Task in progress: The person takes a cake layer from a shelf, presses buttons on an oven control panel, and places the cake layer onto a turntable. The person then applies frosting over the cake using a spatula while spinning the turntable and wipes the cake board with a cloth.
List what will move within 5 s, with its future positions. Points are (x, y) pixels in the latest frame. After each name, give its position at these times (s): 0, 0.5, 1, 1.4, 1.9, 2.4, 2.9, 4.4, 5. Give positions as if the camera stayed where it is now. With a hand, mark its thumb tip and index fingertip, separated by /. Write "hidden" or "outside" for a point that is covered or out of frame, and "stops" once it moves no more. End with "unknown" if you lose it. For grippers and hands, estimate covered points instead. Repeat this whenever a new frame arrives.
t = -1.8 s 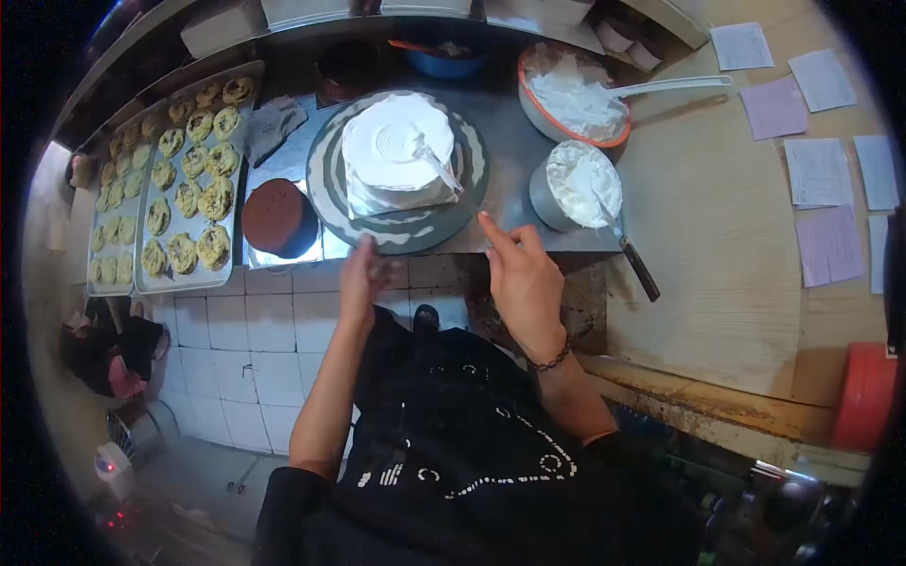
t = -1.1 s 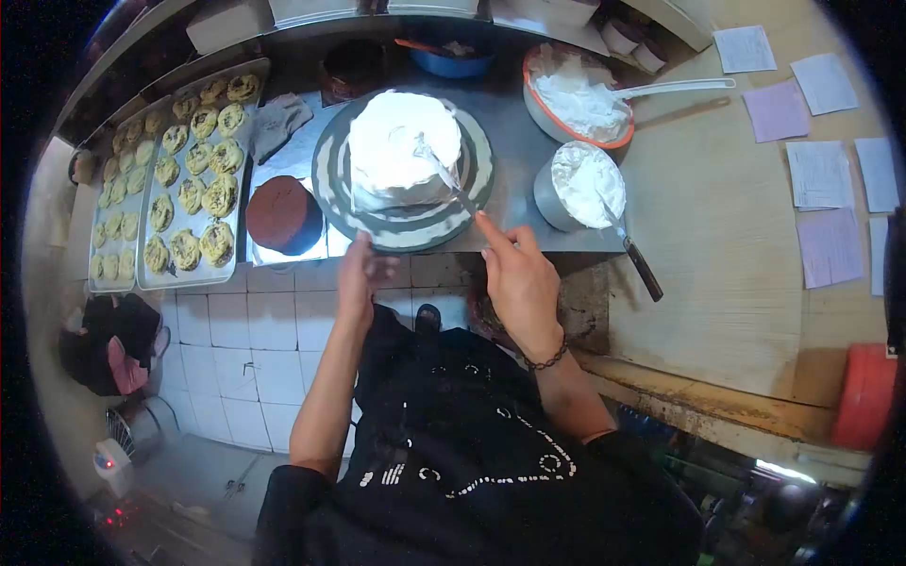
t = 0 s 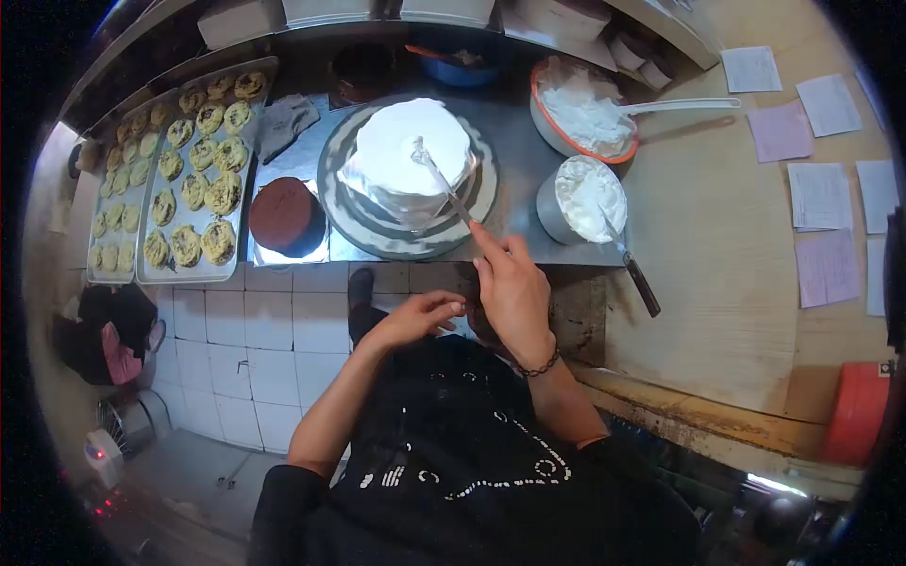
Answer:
long metal icing spatula with black handle: (462, 209) (459, 210) (454, 209) (545, 210) (611, 287) (520, 168) (342, 139) (378, 174) (378, 175)
round gray-green cake turntable: (408, 181) (408, 181) (408, 181) (411, 180) (431, 181) (379, 179) (389, 185) (384, 186) (381, 186)
white frosted cake on foil board: (411, 154) (411, 154) (411, 154) (412, 152) (429, 159) (389, 153) (403, 160) (397, 159) (395, 161)
left hand: (457, 300)/(460, 300) (460, 306)/(464, 303) (452, 307)/(456, 302) (366, 264)/(372, 250) (370, 255)/(383, 244) (413, 257)/(426, 260) (442, 273)/(448, 256) (397, 243)/(424, 242) (375, 235)/(392, 230)
right hand: (482, 263)/(477, 226) (479, 263)/(473, 226) (471, 263)/(467, 224) (534, 266)/(543, 234) (607, 323)/(614, 302) (558, 208)/(551, 198) (353, 127)/(357, 120) (411, 156)/(393, 147) (419, 162)/(401, 152)

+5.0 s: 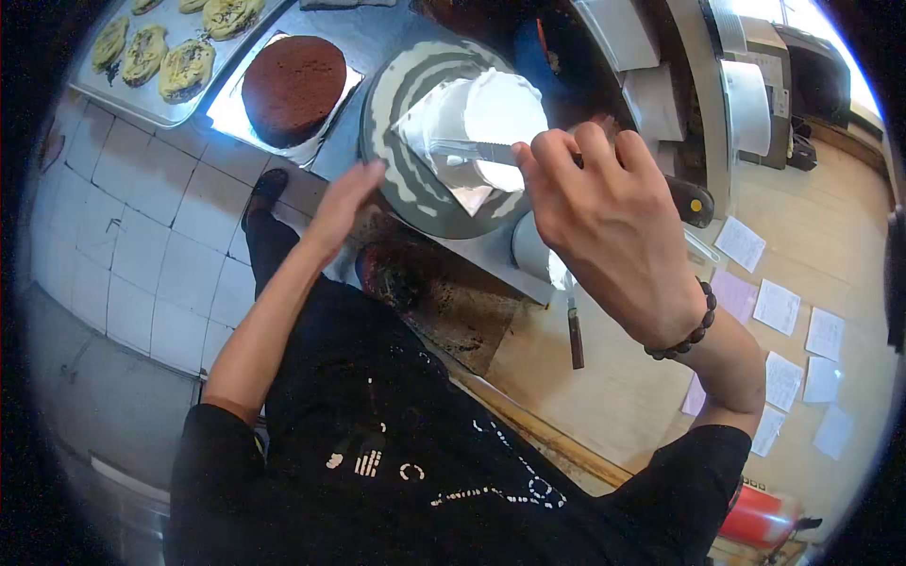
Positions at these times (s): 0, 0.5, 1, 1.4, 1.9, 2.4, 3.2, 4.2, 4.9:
long metal icing spatula with black handle: (510, 154) (509, 156) (515, 160) (517, 162) (513, 161) (514, 162) (518, 168) hidden (570, 313)
round gray-green cake turntable: (450, 140) (452, 139) (451, 140) (450, 140) (448, 140) (448, 140) (449, 139) (452, 142) (510, 198)
white frosted cake on foil board: (487, 130) (490, 126) (491, 127) (492, 129) (489, 131) (489, 126) (493, 129) (492, 125) (522, 177)
left hand: (383, 173)/(392, 174) (370, 145)/(379, 137) (354, 129)/(364, 121) (391, 180)/(395, 171) (398, 201)/(401, 187) (394, 190)/(398, 182) (398, 195)/(397, 181) (345, 156)/(373, 167) (374, 200)/(391, 200)
right hand: (569, 186)/(557, 160) (569, 193)/(566, 172) (576, 191)/(553, 155) (577, 193)/(552, 158) (571, 198)/(566, 177) (574, 192)/(549, 158) (574, 204)/(571, 185) (575, 209)/(568, 184) (545, 336)/(571, 323)

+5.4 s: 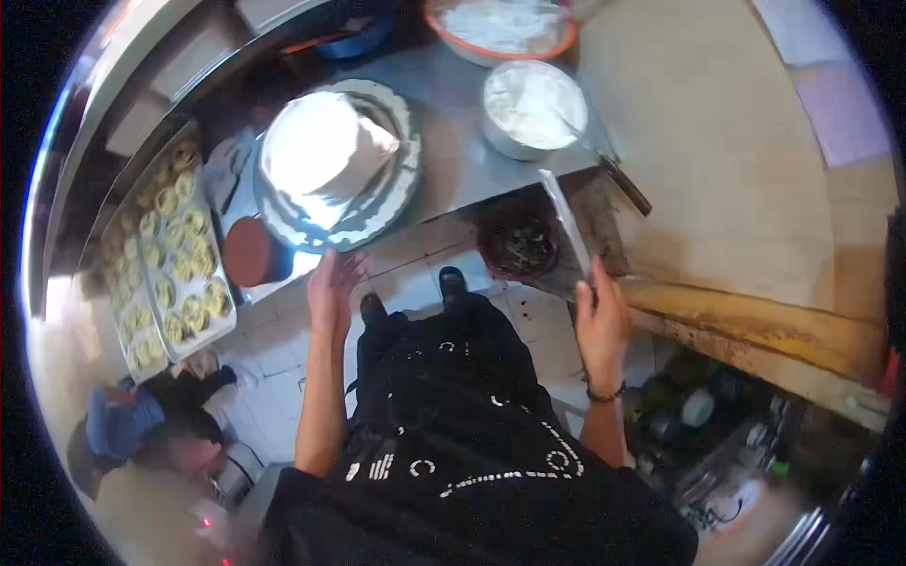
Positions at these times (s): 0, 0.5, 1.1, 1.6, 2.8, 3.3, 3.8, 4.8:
long metal icing spatula with black handle: (579, 249) (417, 235) (404, 211) (414, 202) (430, 198) (553, 182) (551, 200) (447, 199)
left hand: (328, 249)/(343, 244) (273, 258)/(302, 250) (283, 271)/(308, 260) (259, 258)/(265, 243) (275, 264)/(278, 248) (273, 251)/(281, 231) (270, 251)/(283, 233) (275, 230)/(285, 220)
right hand: (586, 287)/(595, 260) (455, 248)/(449, 237) (434, 217)/(429, 209) (444, 207)/(438, 200) (457, 205)/(455, 198) (558, 204)/(554, 202) (564, 224)/(562, 228) (465, 224)/(469, 214)

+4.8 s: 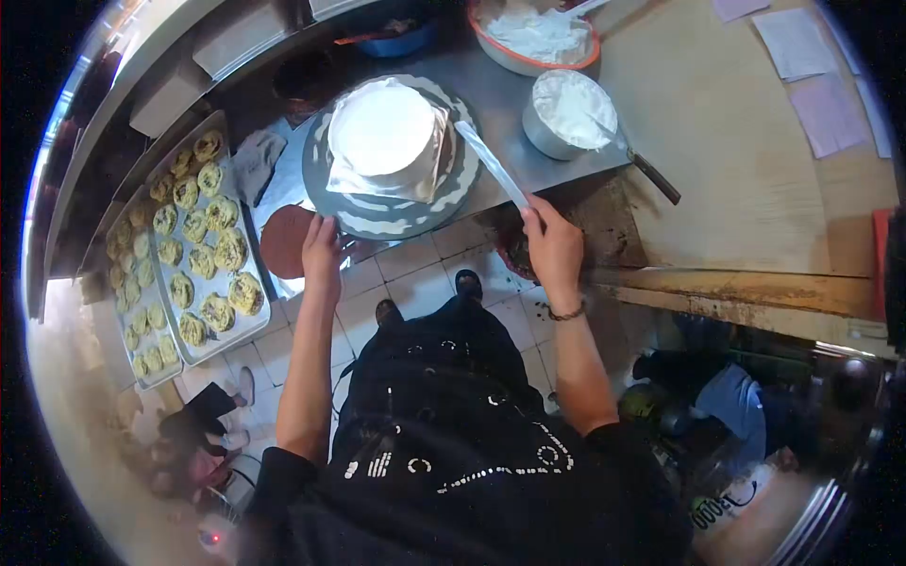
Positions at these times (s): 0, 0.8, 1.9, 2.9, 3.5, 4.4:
long metal icing spatula with black handle: (510, 187) (484, 216) (470, 236) (579, 205) (482, 151) (446, 166)
left hand: (328, 216)/(334, 207) (339, 235)/(354, 231) (422, 260)/(431, 256) (364, 231)/(374, 229) (351, 228)/(360, 223) (342, 225)/(353, 222)
right hand: (528, 208)/(529, 201) (499, 235)/(498, 227) (487, 256)/(489, 247) (577, 266)/(589, 228) (507, 212)/(497, 169) (480, 220)/(469, 173)

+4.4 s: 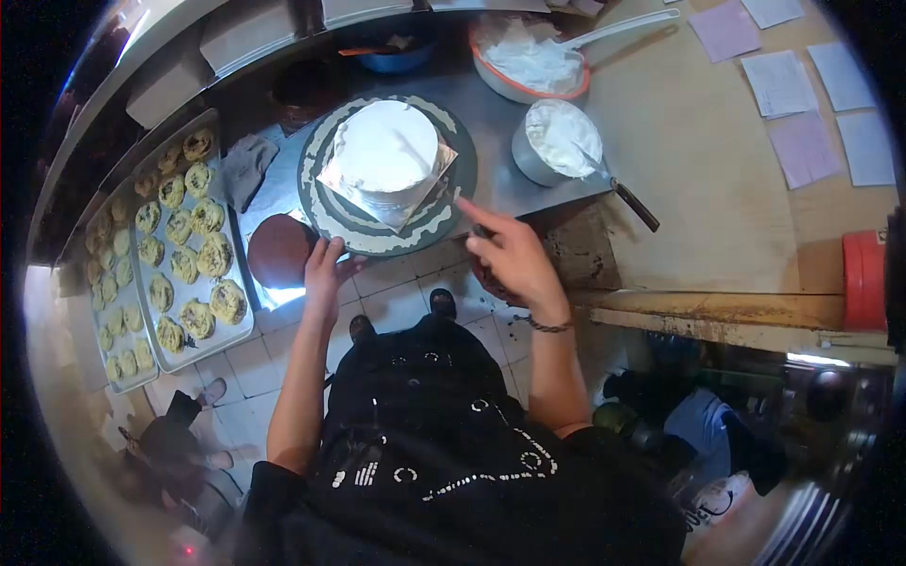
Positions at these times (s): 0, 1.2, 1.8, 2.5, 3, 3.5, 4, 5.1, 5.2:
long metal icing spatula with black handle: (447, 188) (464, 171) (523, 199) (545, 244) (474, 184) (445, 186) (575, 193) (453, 177) (448, 177)
left hand: (336, 239)/(346, 236) (332, 232)/(341, 226) (328, 240)/(337, 232) (333, 233)/(338, 230) (336, 236)/(346, 232) (342, 240)/(351, 235) (354, 251)/(364, 248) (332, 232)/(342, 226) (333, 232)/(342, 227)
right hand: (476, 241)/(469, 196) (483, 228)/(478, 190) (534, 244)/(529, 218) (552, 292)/(553, 253) (488, 240)/(487, 202) (459, 245)/(456, 205) (566, 237)/(576, 207) (468, 239)/(466, 197) (463, 240)/(460, 197)

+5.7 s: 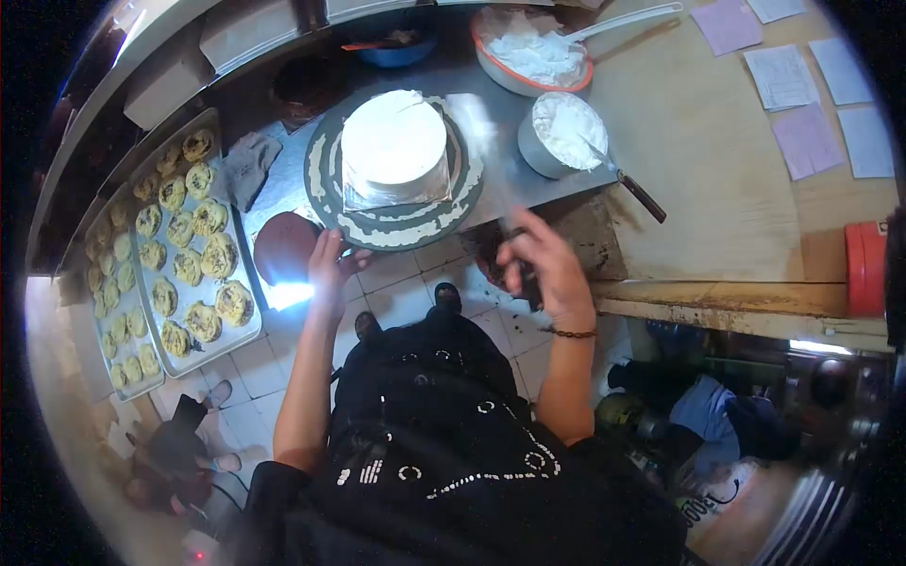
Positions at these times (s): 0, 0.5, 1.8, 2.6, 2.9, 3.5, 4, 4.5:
long metal icing spatula with black handle: (500, 191) (580, 172) (462, 180) (554, 193) (577, 197) (499, 190) (457, 179) (577, 221)
left hand: (335, 232)/(347, 227) (358, 240)/(370, 239) (345, 233)/(353, 228) (353, 249)/(368, 248) (364, 242)/(380, 243) (344, 229)/(352, 225) (349, 233)/(356, 228) (354, 250)/(367, 250)
right hand: (518, 239)/(508, 210) (572, 212)/(581, 185) (475, 241)/(474, 199) (543, 217)/(553, 194) (570, 250)/(580, 214) (507, 248)/(508, 209) (474, 243)/(470, 200) (568, 241)/(570, 223)

